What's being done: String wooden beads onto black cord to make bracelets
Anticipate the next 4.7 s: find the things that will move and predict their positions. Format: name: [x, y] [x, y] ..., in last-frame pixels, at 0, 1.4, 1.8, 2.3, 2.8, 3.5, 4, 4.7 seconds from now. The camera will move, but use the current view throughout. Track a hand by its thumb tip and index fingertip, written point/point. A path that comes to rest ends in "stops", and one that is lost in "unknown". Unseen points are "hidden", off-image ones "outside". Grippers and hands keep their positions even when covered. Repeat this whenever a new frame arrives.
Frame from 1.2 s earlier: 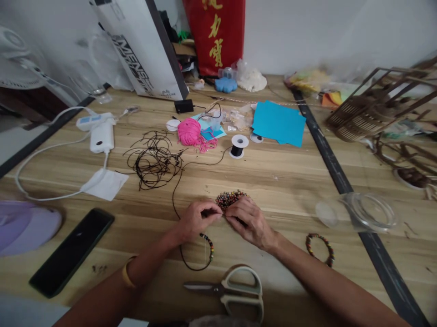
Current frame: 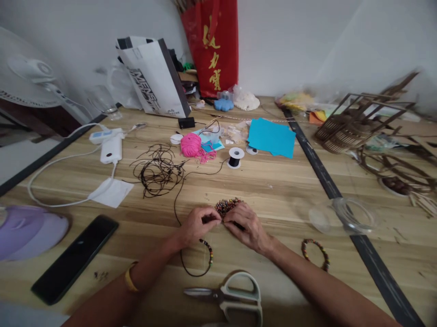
right hand: [226, 224]/[224, 224] [224, 225]/[223, 227] [224, 225]/[223, 227] [223, 228]/[222, 229] [224, 229]/[222, 229] [225, 229]/[222, 228] [237, 208]/[233, 208] [234, 227]/[234, 232]

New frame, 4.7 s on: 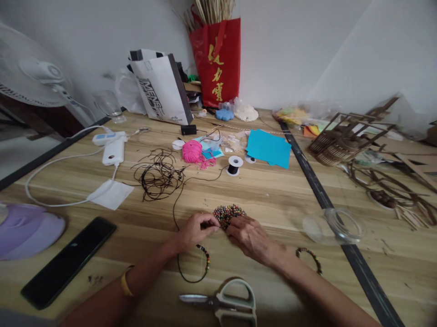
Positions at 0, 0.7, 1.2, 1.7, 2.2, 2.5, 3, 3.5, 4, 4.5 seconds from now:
right hand: [232, 233]/[231, 238] [224, 228]/[222, 229] [223, 230]/[220, 231] stops

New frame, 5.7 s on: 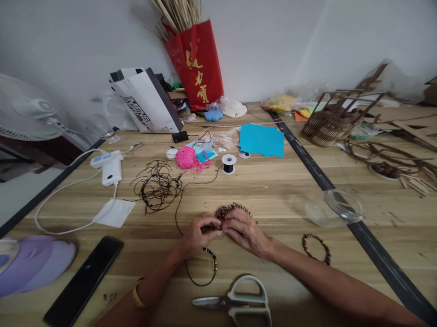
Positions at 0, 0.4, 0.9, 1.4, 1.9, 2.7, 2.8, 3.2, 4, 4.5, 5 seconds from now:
left hand: [221, 233]/[223, 229] [216, 222]/[215, 223] [218, 224]/[219, 225] [219, 227]/[220, 229] [219, 228]/[220, 230] stops

